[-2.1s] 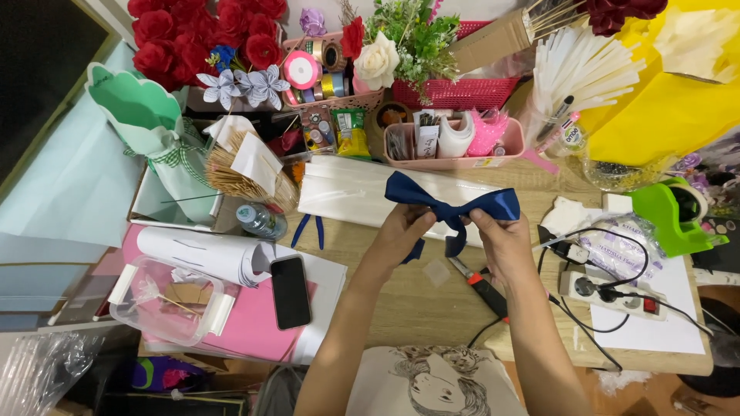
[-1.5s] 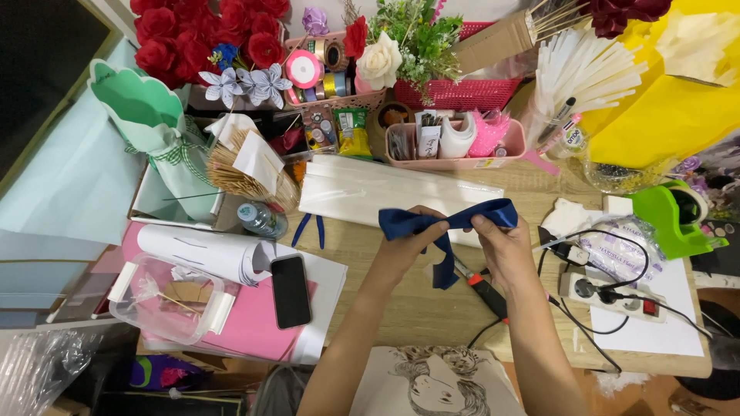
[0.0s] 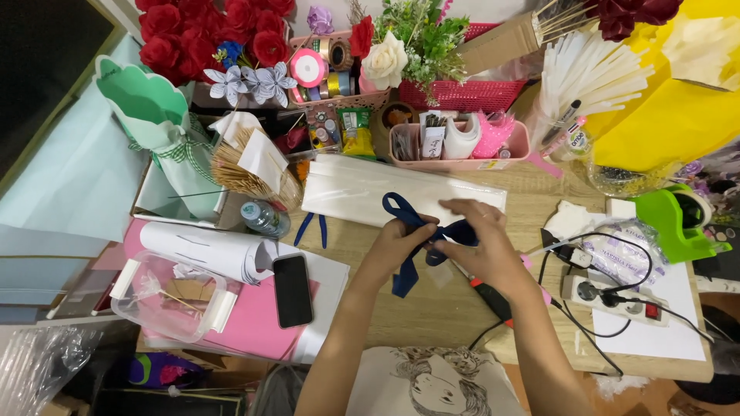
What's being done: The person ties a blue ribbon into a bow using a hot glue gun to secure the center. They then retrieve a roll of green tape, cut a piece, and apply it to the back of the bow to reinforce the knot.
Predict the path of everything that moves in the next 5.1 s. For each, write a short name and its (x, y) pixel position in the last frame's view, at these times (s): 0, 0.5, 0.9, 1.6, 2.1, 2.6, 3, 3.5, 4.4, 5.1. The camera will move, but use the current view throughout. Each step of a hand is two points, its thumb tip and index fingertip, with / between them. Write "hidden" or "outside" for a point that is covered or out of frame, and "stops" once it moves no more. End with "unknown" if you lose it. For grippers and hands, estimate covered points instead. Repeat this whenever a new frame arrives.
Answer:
wide navy satin ribbon: (430, 231) (434, 231) (429, 231) (435, 223) (453, 214) (458, 217) (463, 221) (462, 226) (449, 227) (462, 215)
left hand: (441, 225)/(441, 223) (451, 236)/(449, 218) (438, 238)/(431, 222) (427, 222)/(424, 213) (447, 211)/(432, 204) (447, 215)/(438, 211) (433, 204)/(433, 218) (404, 195)/(407, 213) (445, 226)/(439, 225) (442, 249)/(455, 254)
right hand: (437, 244)/(442, 206) (460, 217)/(458, 212) (465, 233)/(466, 216) (501, 208)/(504, 208) (456, 222)/(452, 206) (452, 220)/(457, 211) (459, 227)/(465, 219) (458, 229)/(466, 223) (453, 234)/(451, 219) (463, 212)/(465, 207)

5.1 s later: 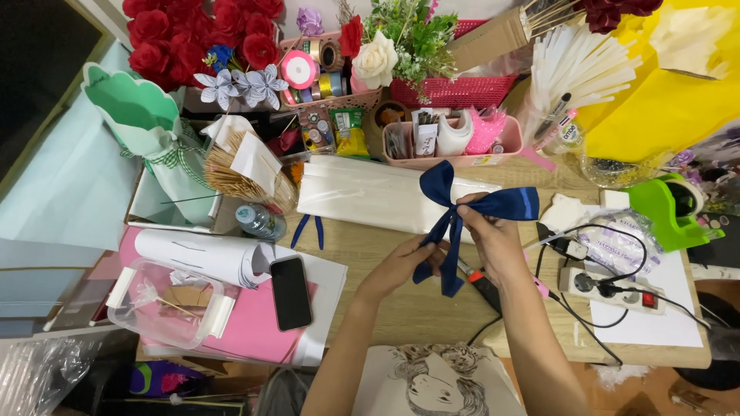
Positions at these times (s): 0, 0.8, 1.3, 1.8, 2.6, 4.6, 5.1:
wide navy satin ribbon: (454, 209) (439, 227) (446, 230) (421, 227) (420, 222) (464, 165) (464, 165)
left hand: (436, 244)/(450, 249) (430, 232)/(438, 246) (425, 232)/(437, 238) (286, 236)/(298, 240) (309, 253)/(303, 228) unknown
right hand: (455, 206)/(456, 201) (433, 230)/(438, 220) (447, 241)/(453, 209) (583, 228)/(580, 220) (535, 199)/(544, 179) (326, 63)/(314, 32) (332, 85)/(317, 73)

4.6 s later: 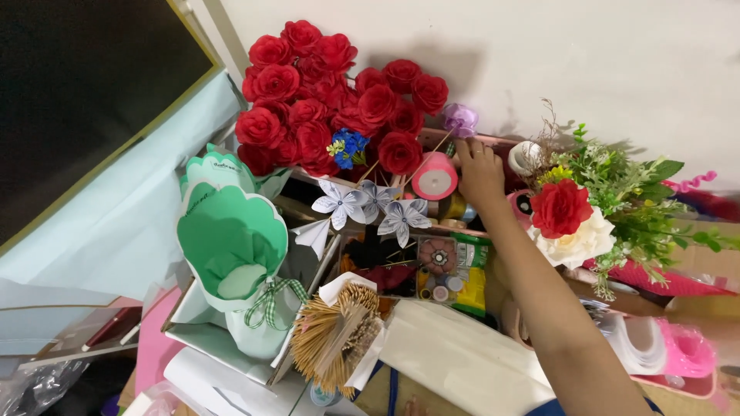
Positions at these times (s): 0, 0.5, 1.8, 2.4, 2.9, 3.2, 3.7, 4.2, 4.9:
navy ribbon spool with white core: hidden hidden hidden hidden hidden (460, 152) (539, 259) outside outside
pink ribbon roll: (435, 178) (435, 178) (425, 177) (419, 175) (416, 175) (424, 175) (457, 178) stops
right hand: (458, 174)/(459, 138) (468, 219)/(455, 200) (459, 173)/(462, 157) (452, 174)/(455, 155) (448, 178)/(455, 153) (458, 165)/(469, 139) (534, 296)/(566, 239) outside outside

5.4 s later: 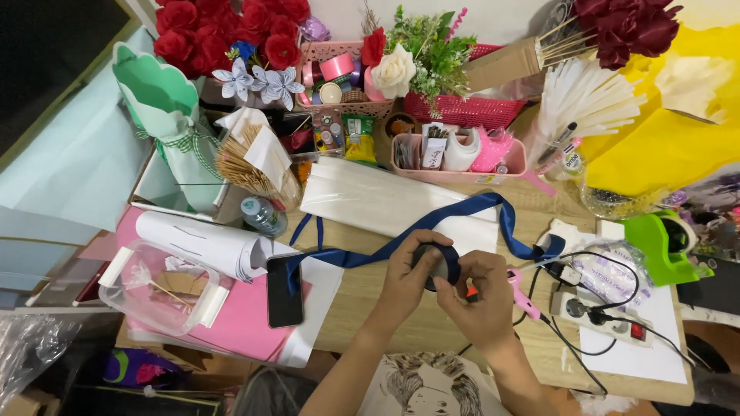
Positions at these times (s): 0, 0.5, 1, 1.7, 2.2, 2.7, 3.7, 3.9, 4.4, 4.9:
navy ribbon spool with white core: (437, 266) (441, 265) (442, 265) (433, 253) (432, 242) (385, 205) (414, 225) (392, 218) (259, 213) (414, 225)
narrow navy ribbon: hidden hidden hidden hidden hidden (430, 250) (425, 251) (414, 252) (462, 254) (480, 253)
left hand: (438, 247)/(449, 244) (443, 247)/(454, 244) (445, 246)/(455, 243) (434, 237)/(442, 235) (429, 221)/(439, 219) (383, 202)/(382, 196) (422, 227)/(424, 220) (406, 216)/(404, 212) (259, 209)/(256, 205) (408, 217)/(409, 212)
right hand: (441, 279)/(460, 270) (448, 277)/(462, 277) (450, 277)/(466, 283) (452, 262)/(450, 254) (456, 269)/(454, 268) (482, 282)/(477, 283) (431, 261)/(464, 211) (431, 256)/(446, 218) (655, 288)/(708, 275) (405, 257)/(417, 216)

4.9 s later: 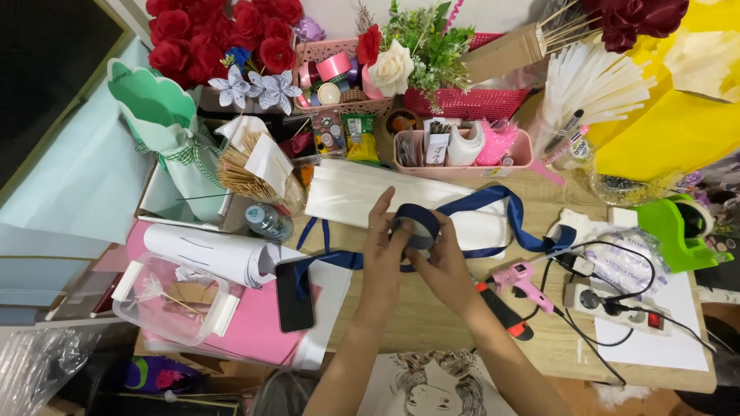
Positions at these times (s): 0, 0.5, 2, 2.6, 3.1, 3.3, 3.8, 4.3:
navy ribbon spool with white core: (415, 226) (210, 233) hidden (503, 236) stops
narrow navy ribbon: (483, 252) (510, 247) (444, 278) (485, 259) (486, 261) (479, 256) (479, 258) (473, 258)
left hand: (408, 219)/(409, 214) (217, 228)/(202, 210) (466, 256)/(468, 234) (477, 262)/(471, 241) (465, 257)/(473, 252) (454, 249)/(460, 246) (462, 258)/(477, 250) (460, 267)/(480, 257)
right hand: (408, 258)/(418, 216) (664, 266)/(700, 249) (481, 270)/(472, 227) (500, 246)/(498, 243) (524, 236)/(524, 218) (545, 237)/(547, 227) (498, 261)/(501, 254) (489, 256)/(490, 257)

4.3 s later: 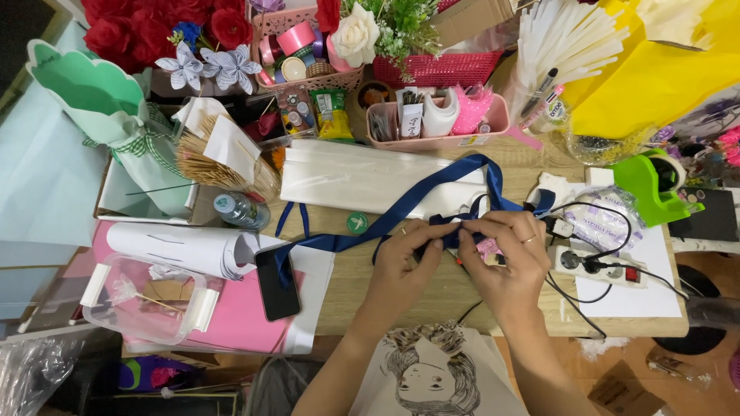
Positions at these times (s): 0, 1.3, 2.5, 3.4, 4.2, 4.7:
narrow navy ribbon: (449, 231) (443, 238) (443, 229) (446, 233) (447, 230) (432, 229)
left hand: (436, 242)/(455, 229) (422, 259)/(446, 252) (405, 253)/(424, 242) (443, 289)/(448, 283) (416, 260)/(422, 257) (389, 255)/(396, 255)
right hand: (465, 227)/(465, 228) (461, 253)/(460, 256) (480, 248)/(479, 250) (492, 280)/(499, 274) (448, 332)/(469, 322) (491, 321)/(497, 316)

